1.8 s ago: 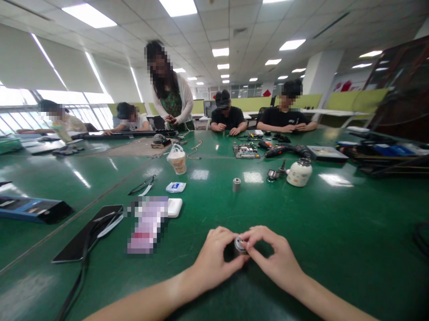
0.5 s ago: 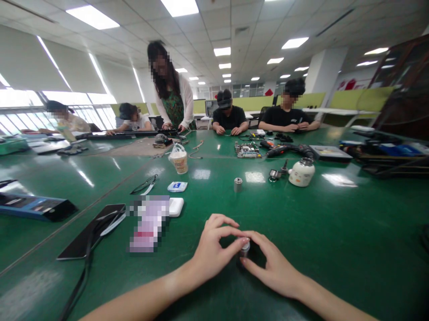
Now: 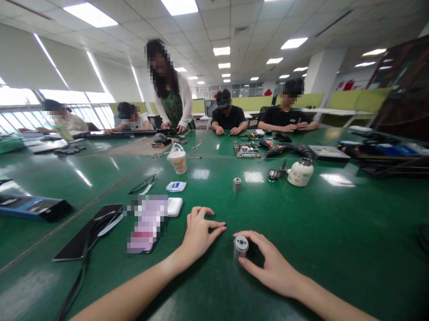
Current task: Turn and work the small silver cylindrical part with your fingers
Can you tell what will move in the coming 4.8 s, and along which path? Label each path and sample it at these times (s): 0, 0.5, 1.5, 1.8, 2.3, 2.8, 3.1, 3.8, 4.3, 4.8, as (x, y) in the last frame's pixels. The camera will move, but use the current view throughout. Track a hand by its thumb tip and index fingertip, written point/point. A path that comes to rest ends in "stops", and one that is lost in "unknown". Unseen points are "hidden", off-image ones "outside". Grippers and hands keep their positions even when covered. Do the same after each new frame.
left hand: (224, 228)/(225, 224) (246, 245)/(249, 245) (244, 242)/(249, 235) (245, 246)/(253, 234) (238, 229)/(240, 222) (226, 226)/(229, 224) (242, 240)/(246, 242) (243, 242)/(250, 240) (247, 259)/(245, 234) (248, 259)/(246, 242)
right hand: (245, 259)/(236, 240) (244, 258)/(236, 243) (244, 259)/(237, 244) (244, 259)/(237, 239) (244, 260)/(237, 240) (245, 261)/(236, 244) (245, 260)/(237, 243) (245, 260)/(237, 243) (256, 256)/(247, 231) (253, 237)/(252, 233)

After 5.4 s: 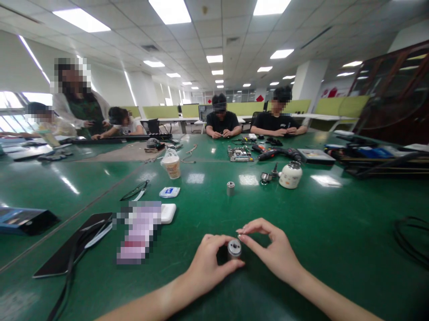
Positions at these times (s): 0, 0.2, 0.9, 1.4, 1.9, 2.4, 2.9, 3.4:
left hand: (242, 265)/(238, 245) (242, 265)/(239, 246) (242, 266)/(239, 247) (241, 265)/(237, 243) (242, 267)/(238, 241) (235, 244)/(236, 244) (225, 235)/(226, 233) (224, 231)/(227, 229)
right hand: (242, 235)/(244, 235) (257, 239)/(258, 238) (247, 239)/(246, 238) (235, 244)/(234, 244) (242, 240)/(239, 235) (240, 262)/(232, 249) (236, 264)/(232, 252) (235, 264)/(232, 251)

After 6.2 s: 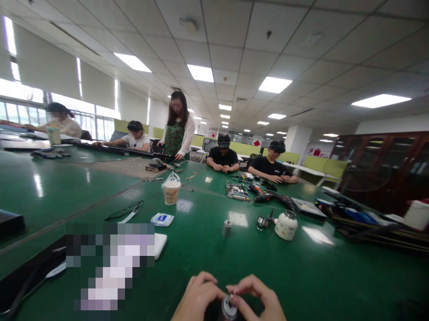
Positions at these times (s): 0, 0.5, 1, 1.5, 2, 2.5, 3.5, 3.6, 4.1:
left hand: outside/(227, 308) outside/(228, 310) outside/(230, 307) outside/(235, 299) (230, 297)/(234, 296) (209, 282)/(214, 280) (231, 304)/(239, 304) (231, 305)/(243, 297) (238, 311)/(248, 289)
right hand: (233, 297)/(234, 300) (234, 301)/(237, 310) (232, 305)/(236, 312) outside/(226, 302) outside/(226, 311) outside/(225, 310) outside/(224, 309) outside/(224, 309) outside/(225, 303)

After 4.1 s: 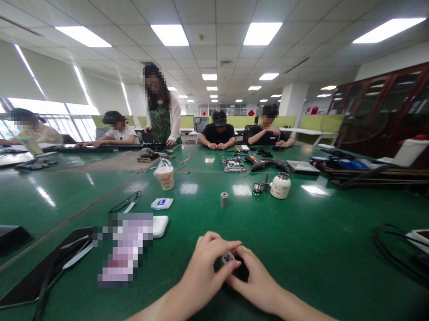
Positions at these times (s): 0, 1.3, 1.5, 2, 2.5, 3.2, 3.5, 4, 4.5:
left hand: (234, 261)/(241, 244) (208, 243)/(212, 236) (213, 242)/(217, 236) (225, 260)/(233, 253) (234, 273)/(234, 232) (231, 261)/(228, 232) (227, 259)/(232, 235) (213, 238)/(212, 229) (210, 240)/(212, 231)

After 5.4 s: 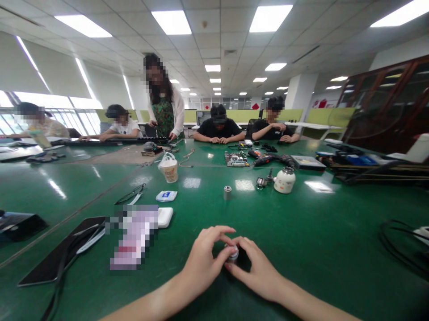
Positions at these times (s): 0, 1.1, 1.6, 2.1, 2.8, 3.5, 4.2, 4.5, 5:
left hand: (231, 247)/(233, 231) (232, 249)/(235, 237) (211, 230)/(213, 225) (233, 246)/(234, 239) (232, 252)/(238, 237) (231, 257)/(229, 237) (231, 258)/(229, 235) (232, 257)/(228, 238) (235, 258)/(223, 241)

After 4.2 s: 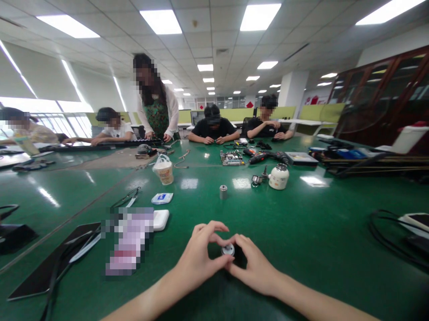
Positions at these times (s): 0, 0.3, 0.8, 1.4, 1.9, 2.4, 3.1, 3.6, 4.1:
left hand: (227, 256)/(224, 234) (228, 255)/(223, 237) (231, 256)/(218, 240) (231, 255)/(214, 238) (231, 255)/(218, 234) (230, 255)/(217, 223) (230, 253)/(212, 231) (229, 254)/(215, 230) (230, 254)/(217, 229)

